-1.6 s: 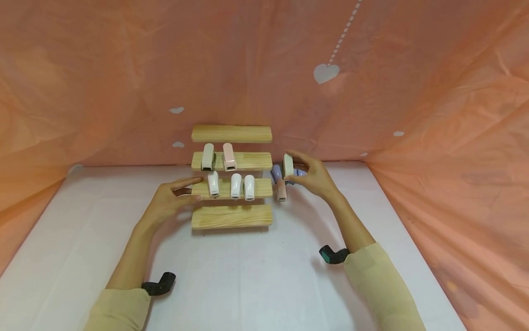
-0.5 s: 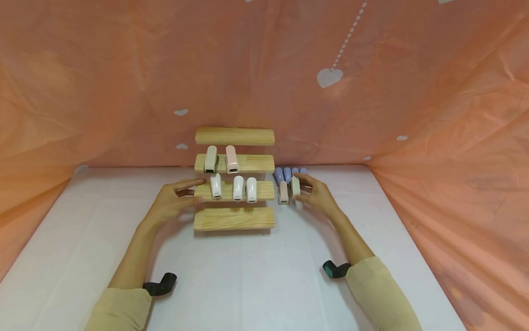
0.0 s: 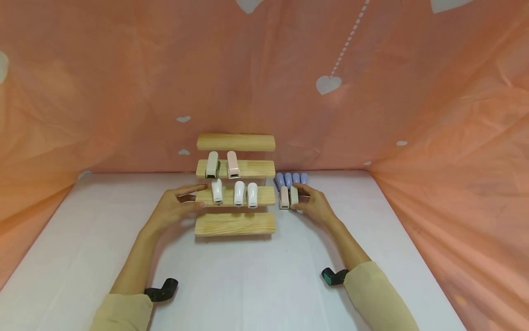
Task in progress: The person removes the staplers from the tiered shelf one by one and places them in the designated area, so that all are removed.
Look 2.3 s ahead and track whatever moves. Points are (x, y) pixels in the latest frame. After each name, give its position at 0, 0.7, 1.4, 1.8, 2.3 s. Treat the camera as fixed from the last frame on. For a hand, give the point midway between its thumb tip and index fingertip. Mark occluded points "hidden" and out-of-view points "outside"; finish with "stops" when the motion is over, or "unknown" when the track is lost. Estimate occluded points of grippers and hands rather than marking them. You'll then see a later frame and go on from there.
right hand: (289, 195) (288, 196) (287, 183) (277, 174) (260, 169)

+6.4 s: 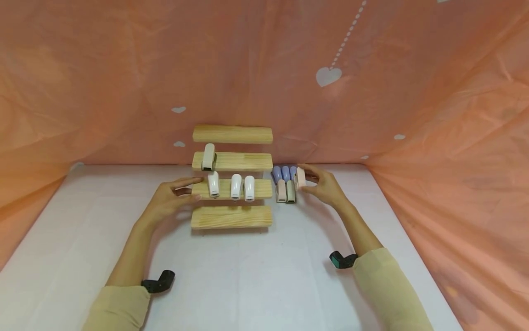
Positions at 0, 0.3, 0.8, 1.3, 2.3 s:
pink mini stapler: (301, 178) (302, 185) (299, 190) stops
right hand: (295, 178) (297, 183) (294, 189) (294, 191) (290, 169)

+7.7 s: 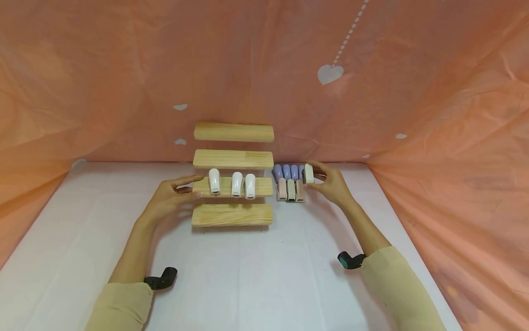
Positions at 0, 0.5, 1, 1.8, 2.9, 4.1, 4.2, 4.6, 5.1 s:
pale green mini stapler: (308, 174) (310, 183) (309, 189) (308, 190) (308, 190) (308, 190) (308, 190) (308, 190) hidden
white mini stapler: (250, 186) (250, 186) (250, 186) (250, 186) (250, 186) (251, 186) (252, 187) (265, 187) (282, 189)
right hand: (304, 174) (304, 183) (302, 190) (304, 186) (276, 185) (247, 186) (248, 186) (261, 187) (279, 189)

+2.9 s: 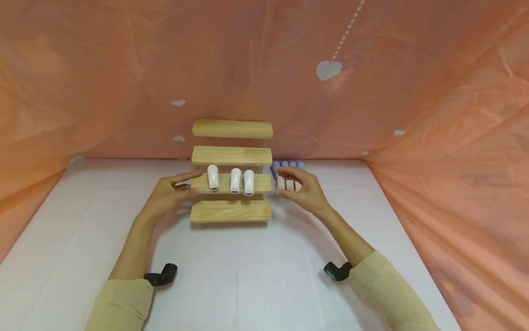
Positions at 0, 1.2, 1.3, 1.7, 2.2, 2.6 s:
white mini stapler: (249, 182) (250, 182) (251, 183) (263, 184) (280, 186) (287, 193)
right hand: (275, 182) (245, 183) (247, 183) (259, 183) (278, 186) (284, 194)

